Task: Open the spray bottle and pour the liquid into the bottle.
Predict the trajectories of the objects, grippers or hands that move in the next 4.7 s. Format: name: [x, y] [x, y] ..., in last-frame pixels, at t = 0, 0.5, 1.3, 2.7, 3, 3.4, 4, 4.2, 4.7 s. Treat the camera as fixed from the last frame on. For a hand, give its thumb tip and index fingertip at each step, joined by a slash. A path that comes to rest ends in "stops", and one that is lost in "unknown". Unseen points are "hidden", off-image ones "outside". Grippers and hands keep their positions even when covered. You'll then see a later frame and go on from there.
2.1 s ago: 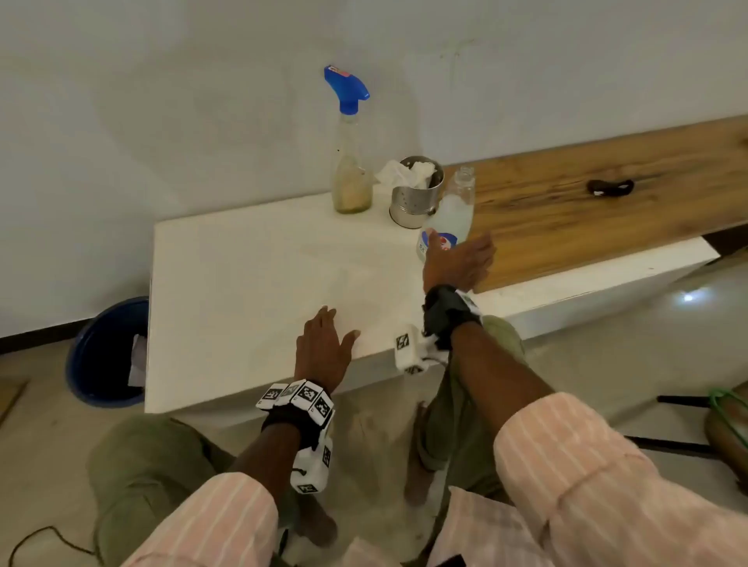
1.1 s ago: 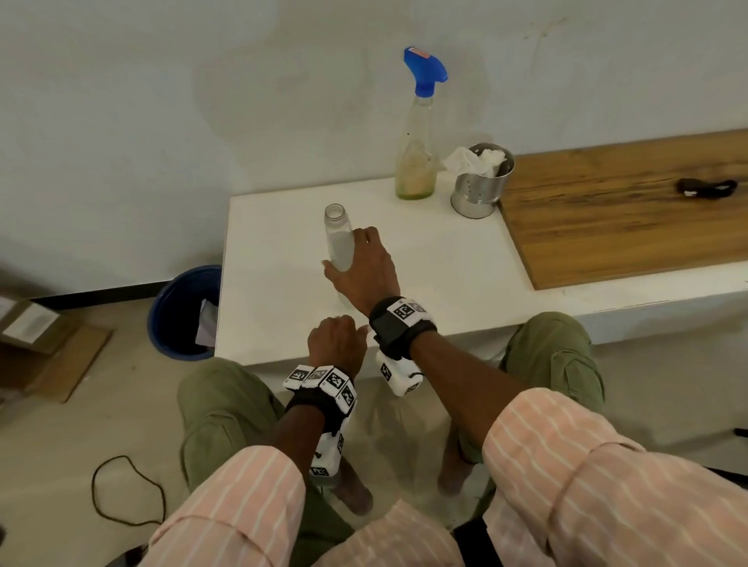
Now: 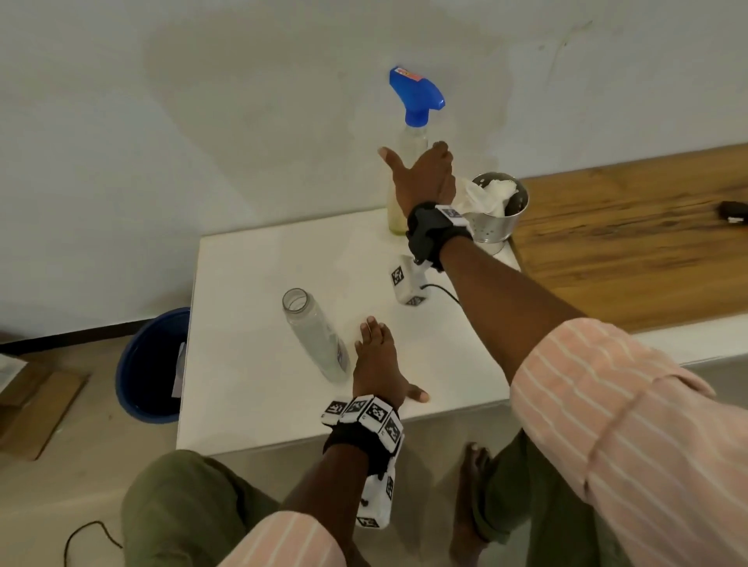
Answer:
clear bottle with blue Colin label: [318, 336] [318, 336] [318, 336] [318, 336] [318, 336] [318, 336] [318, 336] [324, 368] [320, 364]
clear bottle with yellowish base: [404, 187] [422, 292] [438, 345] [458, 358] [454, 364] [458, 373] [452, 384] stops
blue trigger spray head: [417, 93] [427, 211] [455, 266] [473, 266] [473, 258] [438, 194] outside outside outside
left hand: [428, 396]/[375, 321] [412, 339]/[380, 317] [474, 290]/[459, 270] [491, 276]/[460, 275] [493, 269]/[456, 257] [467, 212]/[446, 231] outside outside outside
right hand: [385, 147]/[429, 152] [395, 272]/[420, 254] [421, 325]/[425, 286] [436, 292]/[463, 268] [436, 295]/[459, 265] [421, 285]/[456, 251] [270, 303]/[300, 243] [289, 315]/[299, 285] [271, 315]/[300, 288]

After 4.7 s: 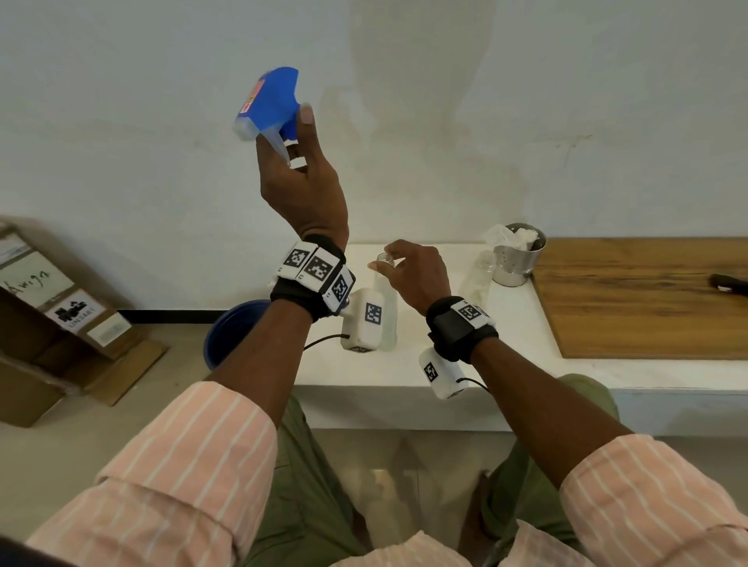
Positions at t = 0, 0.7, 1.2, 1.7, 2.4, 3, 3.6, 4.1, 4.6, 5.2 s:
blue trigger spray head: [271, 103] [338, 161] [239, 89] [283, 105] [362, 185] [378, 250] [379, 247] [379, 243] [376, 247] [384, 241]
left hand: [300, 112]/[285, 110] [360, 172]/[344, 175] [269, 93]/[248, 87] [315, 121]/[295, 113] [381, 194]/[364, 197] [389, 263]/[383, 256] [389, 260]/[383, 261] [389, 270]/[378, 263] [389, 277]/[384, 266] [402, 283]/[387, 278]
right hand: [370, 261]/[386, 254] [371, 262]/[382, 256] [369, 244]/[371, 249] [375, 249]/[377, 249] [366, 271]/[385, 255] [382, 298]/[384, 278] [396, 285]/[404, 251] [376, 245]/[386, 234] [375, 266]/[382, 243] [372, 267]/[393, 246]

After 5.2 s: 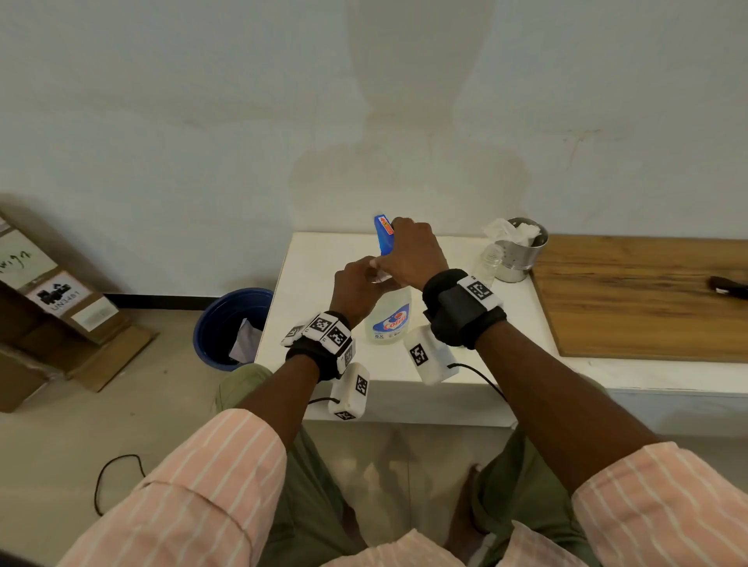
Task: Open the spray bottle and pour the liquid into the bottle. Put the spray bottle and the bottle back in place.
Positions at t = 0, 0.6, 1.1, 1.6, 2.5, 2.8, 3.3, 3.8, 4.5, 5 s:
clear bottle with blue Colin label: [390, 307] [386, 308] [397, 302] [397, 309] [396, 303] [398, 301] [400, 282] stops
clear bottle with yellowish base: [485, 265] [485, 265] [485, 265] [485, 265] [485, 265] [485, 265] [485, 265] [425, 328] [292, 203] [302, 195]
left hand: [401, 276]/[386, 270] [399, 289]/[394, 272] [409, 280]/[390, 260] [412, 279]/[397, 260] [412, 279]/[387, 263] [411, 278]/[388, 258] [420, 272]/[387, 282] [376, 309]/[358, 316] [319, 329]/[287, 274] [320, 315]/[286, 267]
right hand: [372, 258]/[393, 237] [371, 249]/[398, 246] [381, 244]/[407, 236] [380, 247]/[405, 242] [379, 247]/[402, 239] [380, 245]/[405, 239] [468, 233]/[497, 222] [401, 293]/[412, 274] [303, 206]/[300, 184] [305, 192]/[294, 165]

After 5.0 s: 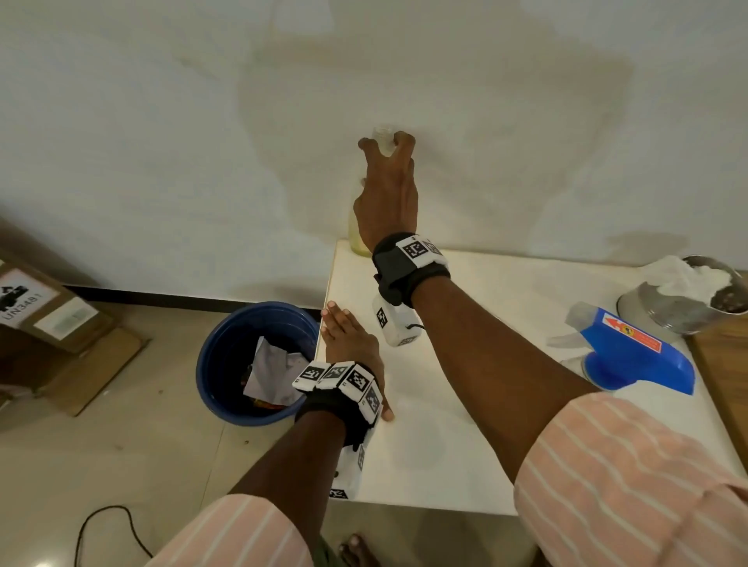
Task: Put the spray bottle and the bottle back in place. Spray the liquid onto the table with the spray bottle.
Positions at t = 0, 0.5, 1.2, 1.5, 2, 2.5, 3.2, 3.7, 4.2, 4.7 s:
clear bottle with blue Colin label: [573, 369] [573, 369] [573, 369] [573, 369] [519, 406] [502, 415] [511, 502] [465, 490] [465, 492] [472, 488]
blue trigger spray head: [631, 351] [631, 351] [631, 351] [631, 351] [599, 351] [584, 376] [507, 364] [437, 360] [453, 362] [471, 360]
left hand: [388, 385]/[337, 306] [376, 365]/[335, 306] [378, 396]/[353, 349] [455, 431]/[416, 388] [535, 450]/[498, 381] [526, 453]/[504, 401] [437, 485]/[398, 402] [404, 446]/[387, 386] [426, 463]/[392, 404] [444, 443]/[432, 411]
right hand: [379, 197]/[363, 151] [381, 201]/[390, 125] [360, 300]/[377, 269] [543, 448]/[564, 459] [576, 360]/[599, 361] [562, 364]/[550, 368] [475, 361]/[482, 382] [393, 357]/[419, 368] [409, 357]/[426, 369] [440, 350]/[440, 381]

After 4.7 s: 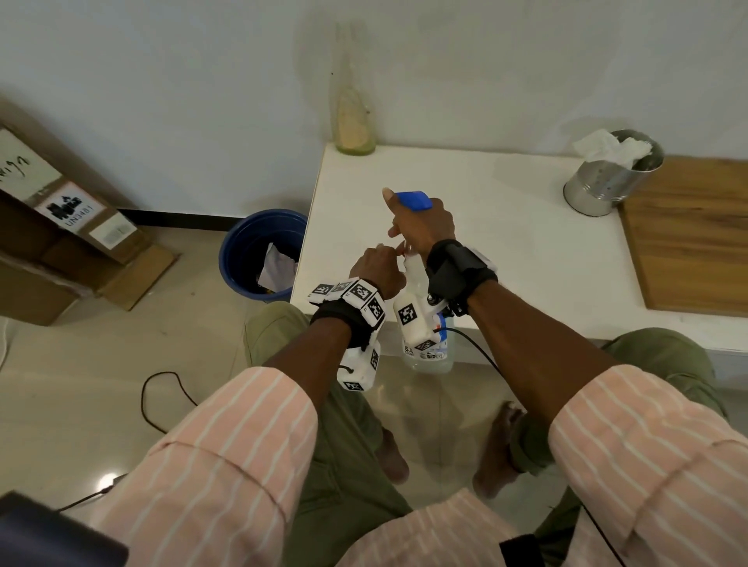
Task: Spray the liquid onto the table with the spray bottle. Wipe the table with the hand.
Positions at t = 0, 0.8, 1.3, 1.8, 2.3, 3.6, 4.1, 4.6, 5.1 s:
clear bottle with blue Colin label: [425, 318] [482, 341] [462, 401] [520, 392] [578, 404] [616, 279] [651, 215] [666, 208] [666, 208]
blue trigger spray head: [414, 201] [463, 238] [415, 293] [513, 276] [619, 284] [720, 163] outside outside outside
left hand: [398, 272]/[393, 256] [403, 283]/[392, 277] [377, 316]/[367, 308] [471, 320]/[456, 296] [549, 321]/[527, 292] [639, 305]/[603, 276] [625, 254]/[577, 223] [571, 242]/[555, 234] [554, 237]/[527, 240]
right hand: [387, 188]/[393, 222] [437, 231]/[442, 244] [382, 294]/[401, 308] [488, 267]/[494, 289] [592, 268]/[602, 299] [638, 230]/[671, 208] [687, 170]/[722, 164] [611, 164]/[644, 153] [615, 157]/[625, 137]

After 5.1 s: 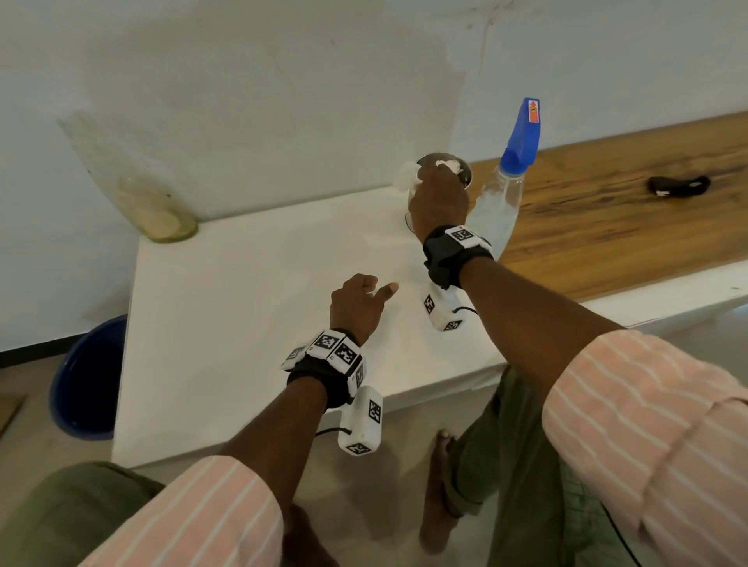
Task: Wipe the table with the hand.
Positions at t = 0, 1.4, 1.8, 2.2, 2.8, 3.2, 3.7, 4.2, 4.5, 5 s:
left hand: [394, 281]/[375, 287] [417, 391]/[378, 327] [395, 388]/[368, 321] [383, 404]/[355, 327] [367, 387]/[358, 330] [352, 374]/[324, 290] [351, 372]/[321, 276] [351, 368]/[320, 274] [331, 362]/[283, 275] [305, 369]/[252, 286]
right hand: [424, 186]/[428, 164] [427, 337]/[446, 303] [382, 368]/[402, 325] [417, 333]/[452, 302] [360, 385]/[380, 344] [339, 336]/[358, 298] [342, 247]/[359, 222] [341, 252]/[379, 231] [326, 248]/[356, 224] [283, 237]/[316, 212]

